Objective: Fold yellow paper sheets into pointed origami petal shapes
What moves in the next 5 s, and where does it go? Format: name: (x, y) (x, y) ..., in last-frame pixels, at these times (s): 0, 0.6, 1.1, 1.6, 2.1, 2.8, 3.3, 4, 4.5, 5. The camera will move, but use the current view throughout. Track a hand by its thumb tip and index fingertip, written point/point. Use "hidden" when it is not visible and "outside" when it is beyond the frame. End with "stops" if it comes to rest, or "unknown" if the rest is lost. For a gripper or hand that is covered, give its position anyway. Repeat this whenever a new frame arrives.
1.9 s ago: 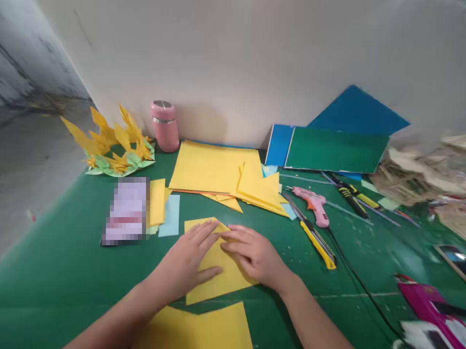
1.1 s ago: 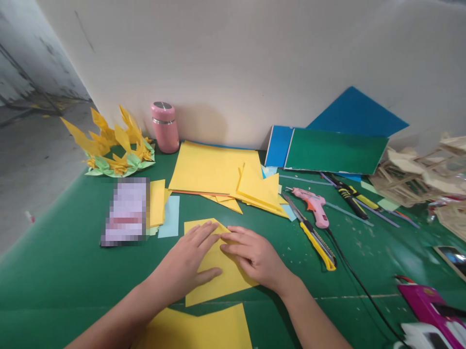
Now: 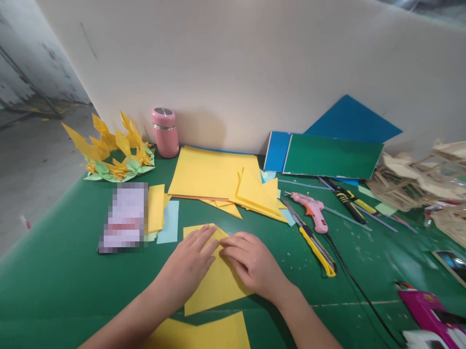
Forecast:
left hand: (211, 252)/(218, 246) (210, 251)/(215, 250) (210, 252)/(216, 250) (209, 251)/(216, 253) (208, 251)/(217, 248) (207, 243)/(201, 218) (196, 238)/(191, 214) (193, 229)/(186, 217) (198, 236)/(202, 244) (211, 252)/(220, 257)
right hand: (228, 254)/(217, 256) (227, 247)/(221, 251) (245, 249)/(241, 260) (242, 246)/(248, 266) (231, 243)/(216, 227) (229, 238)/(220, 240) (223, 241)/(218, 239) (215, 248)/(205, 236) (217, 249)/(209, 242) (221, 251)/(215, 250)

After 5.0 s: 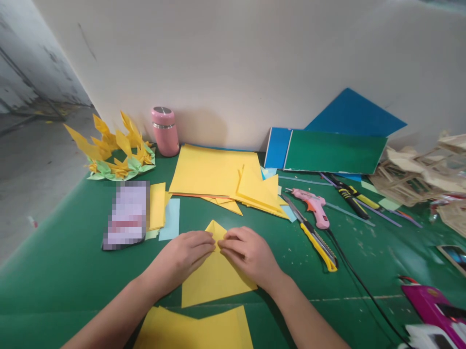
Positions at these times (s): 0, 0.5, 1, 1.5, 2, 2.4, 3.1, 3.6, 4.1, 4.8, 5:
left hand: (211, 249)/(221, 253) (213, 248)/(221, 256) (213, 252)/(220, 255) (213, 250)/(220, 256) (209, 254)/(220, 257) (207, 258)/(217, 262) (199, 259)/(211, 255) (178, 268)/(199, 249) (171, 271)/(183, 280) (193, 257)/(215, 242) (193, 257)/(216, 240)
right hand: (222, 247)/(216, 247) (222, 248)/(216, 247) (223, 247)/(217, 246) (225, 245)/(217, 244) (222, 246)/(206, 229) (223, 241)/(210, 221) (222, 243)/(209, 226) (224, 241)/(208, 226) (224, 241)/(207, 226) (218, 236)/(212, 233) (218, 236)/(211, 233)

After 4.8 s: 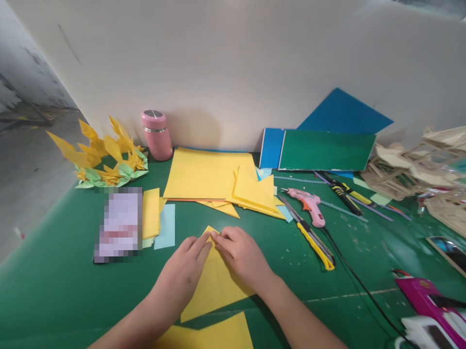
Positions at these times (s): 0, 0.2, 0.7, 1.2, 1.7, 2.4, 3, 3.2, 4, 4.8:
left hand: (191, 264)/(213, 247) (191, 265)/(214, 245) (195, 266)/(212, 251) (196, 267)/(212, 250) (197, 263)/(212, 249) (196, 253)/(213, 250) (209, 254)/(222, 244) (208, 252)/(221, 237) (207, 252)/(217, 233) (207, 253)/(222, 235)
right hand: (215, 242)/(210, 238) (216, 241)/(209, 238) (223, 238)/(213, 236) (220, 240)/(208, 230) (239, 242)/(224, 242) (230, 237)/(225, 229) (237, 233)/(224, 236) (237, 234)/(225, 237) stops

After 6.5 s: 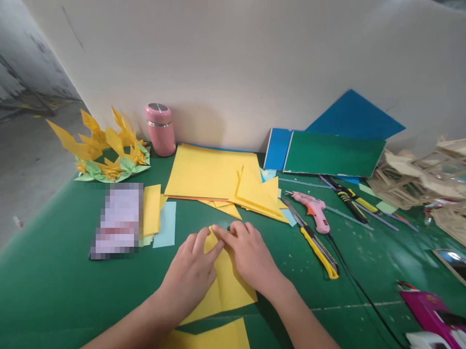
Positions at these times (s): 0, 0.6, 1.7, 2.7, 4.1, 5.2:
left hand: (204, 257)/(221, 239) (209, 258)/(224, 239) (210, 255)/(218, 242) (195, 230)/(191, 223) (199, 232)/(202, 235) (203, 240)/(211, 249)
right hand: (234, 244)/(212, 227) (251, 235)/(230, 235) (229, 247)/(223, 254) (236, 256)/(211, 243) stops

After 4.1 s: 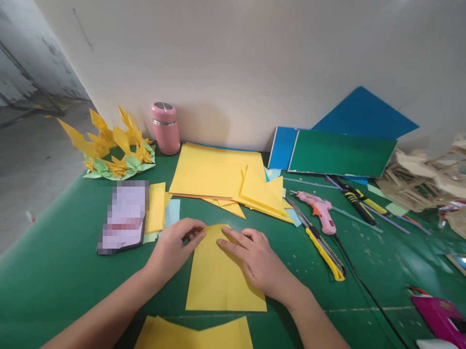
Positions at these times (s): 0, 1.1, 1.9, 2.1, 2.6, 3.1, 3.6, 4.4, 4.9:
left hand: (202, 230)/(205, 233) (206, 238)/(214, 247) (206, 239)/(211, 248) (206, 240)/(208, 252) (198, 242)/(214, 243) (201, 241)/(213, 244) (200, 239)/(200, 235) (208, 245)/(217, 253) (199, 248)/(226, 240)
right hand: (242, 254)/(216, 242) (241, 253)/(216, 242) (243, 253)/(215, 243) (243, 252)/(216, 243) (243, 253)/(216, 242) (240, 252)/(214, 243) (242, 254)/(214, 244) (245, 252)/(228, 244) (246, 251)/(228, 244)

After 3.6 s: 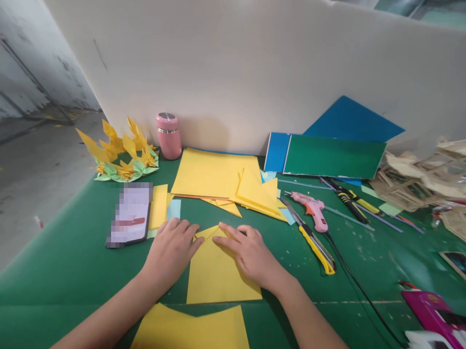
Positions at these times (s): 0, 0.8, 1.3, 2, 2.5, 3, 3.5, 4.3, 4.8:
yellow paper sheet with folded corners: (222, 265) (223, 264) (224, 264) (224, 264) (236, 251) (221, 246) (214, 244) stops
left hand: (199, 235)/(200, 231) (207, 241)/(215, 248) (199, 244)/(224, 237) (206, 240)/(225, 241) (214, 249)/(214, 249) (216, 278)/(219, 280) (195, 269)/(231, 270) (219, 274)/(235, 280) (216, 277)/(232, 285)
right hand: (238, 249)/(213, 240) (241, 247)/(225, 240) (242, 247)/(225, 239) (240, 242)/(228, 234) (236, 237)/(227, 239) (229, 250)/(210, 249) (246, 228)/(238, 220) (241, 253)/(238, 214) (245, 247)/(241, 214)

